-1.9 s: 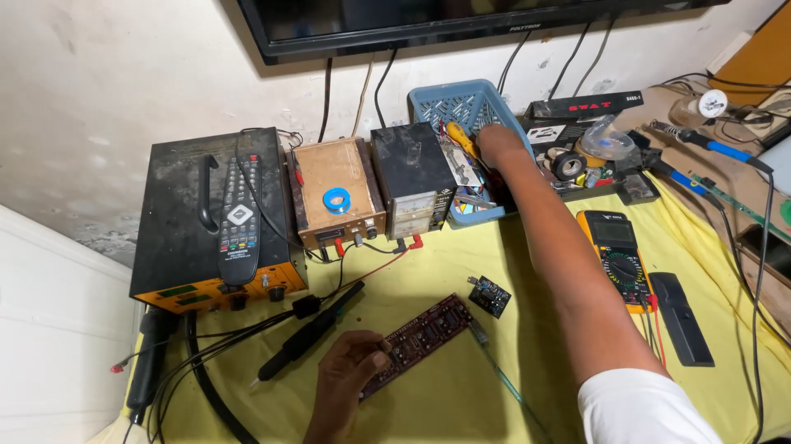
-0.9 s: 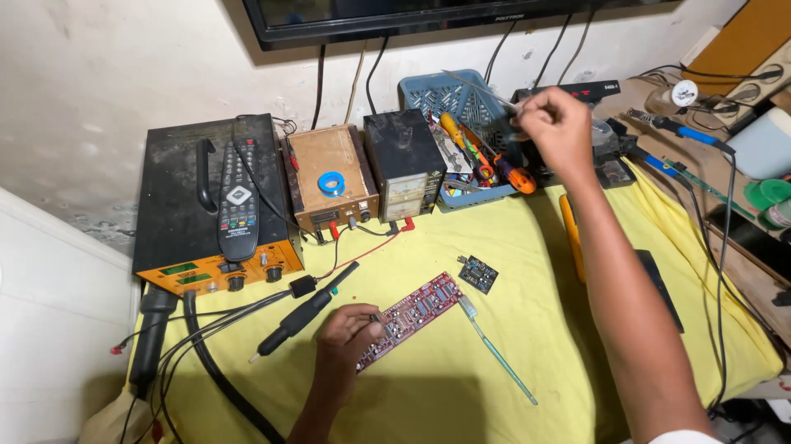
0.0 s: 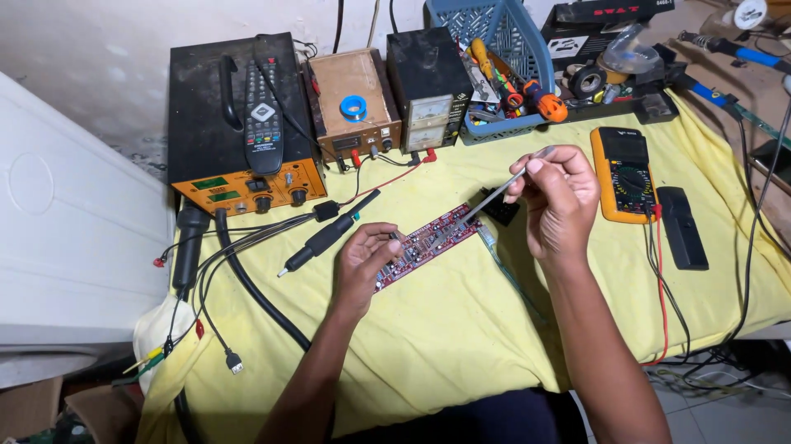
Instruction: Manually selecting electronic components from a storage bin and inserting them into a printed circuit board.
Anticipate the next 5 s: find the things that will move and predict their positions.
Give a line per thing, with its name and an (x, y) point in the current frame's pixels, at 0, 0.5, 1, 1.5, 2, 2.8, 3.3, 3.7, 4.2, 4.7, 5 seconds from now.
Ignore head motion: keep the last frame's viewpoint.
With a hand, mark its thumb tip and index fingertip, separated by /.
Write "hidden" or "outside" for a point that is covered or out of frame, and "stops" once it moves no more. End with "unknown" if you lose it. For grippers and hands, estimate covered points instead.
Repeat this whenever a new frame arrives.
flat metal pry tool: (497, 192) (481, 185) (453, 250) (422, 255) (416, 257) (419, 259) (418, 261) (419, 261) (420, 262) (420, 256) (405, 258)
left hand: (398, 244)/(394, 229) (398, 244)/(392, 228) (397, 248)/(391, 233) (394, 246)/(389, 230) (394, 247)/(387, 232) (398, 245)/(384, 223) (396, 244)/(381, 221) stops
right hand: (532, 161)/(539, 158) (530, 198)/(539, 188) (450, 287)/(437, 272) (434, 275)/(421, 256) (430, 284)/(412, 250) (431, 280)/(411, 249) (429, 279)/(409, 252) (429, 281)/(410, 252) (430, 282)/(411, 254) (425, 266)/(412, 236) (412, 266)/(391, 237)

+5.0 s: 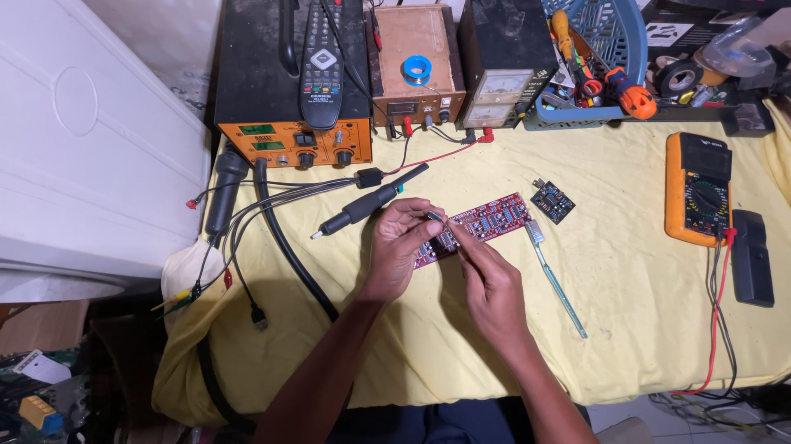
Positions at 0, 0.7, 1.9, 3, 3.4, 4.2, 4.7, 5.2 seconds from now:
small black IC chip: (434, 217) (431, 209) (428, 193) (425, 192) stops
yellow-handled screwdriver: (562, 31) (562, 31) (562, 31) (598, 4) (579, 7) (556, 15) stops
left hand: (438, 223)/(428, 203) (433, 215)/(421, 193) (432, 200)/(432, 187) (429, 197)/(427, 186) (430, 196)/(428, 185) stops
right hand: (463, 253)/(448, 219) (457, 242)/(440, 211) (562, 49)/(567, 44) (608, 21)/(607, 15) (591, 24)/(588, 21) (591, 44)/(585, 46) (572, 47)/(587, 44) (680, 25)/(679, 41)

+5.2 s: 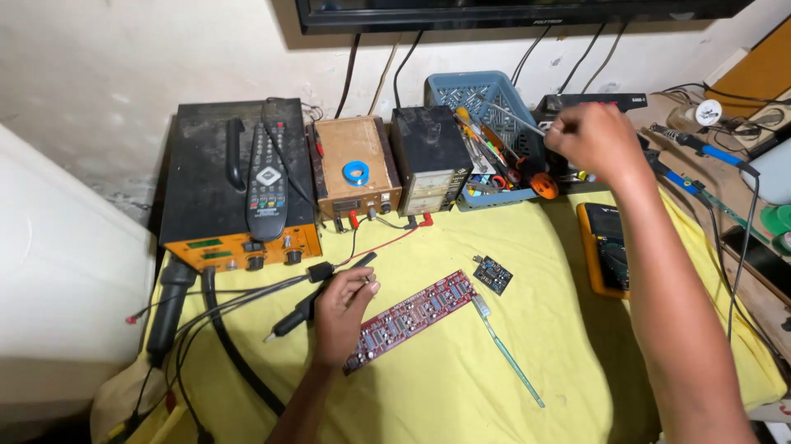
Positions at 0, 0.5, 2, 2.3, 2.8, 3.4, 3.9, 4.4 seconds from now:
long thin metal spatula tool: (517, 118) (465, 270) (428, 339) stops
right hand: (555, 134)/(557, 144) (424, 293)/(421, 288) (384, 307)/(390, 304) stops

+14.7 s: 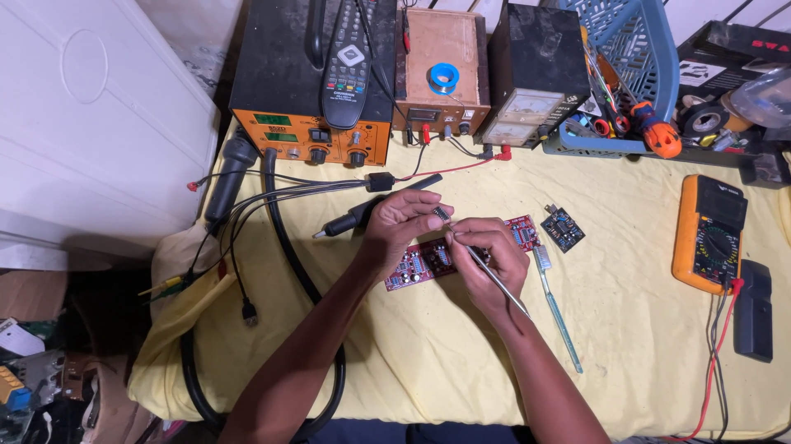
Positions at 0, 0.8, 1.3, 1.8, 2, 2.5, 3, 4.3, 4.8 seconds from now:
long thin metal spatula tool: (489, 273) (490, 277) (489, 280) (491, 279) (491, 279) (491, 281) (513, 273) (520, 272) (561, 237)
left hand: (442, 220)/(439, 197) (440, 218)/(437, 197) (436, 217)/(434, 199) (436, 217)/(434, 198) (436, 217)/(436, 198) (436, 218)/(436, 200) (447, 222)/(438, 186) (454, 222)/(457, 206) (455, 222)/(459, 203)
right hand: (447, 234)/(455, 236) (446, 237)/(454, 240) (445, 239)/(451, 243) (448, 237)/(453, 240) (447, 237)/(454, 241) (445, 240)/(453, 243) (476, 230)/(489, 231) (477, 236)/(488, 229) (497, 224)/(501, 217)

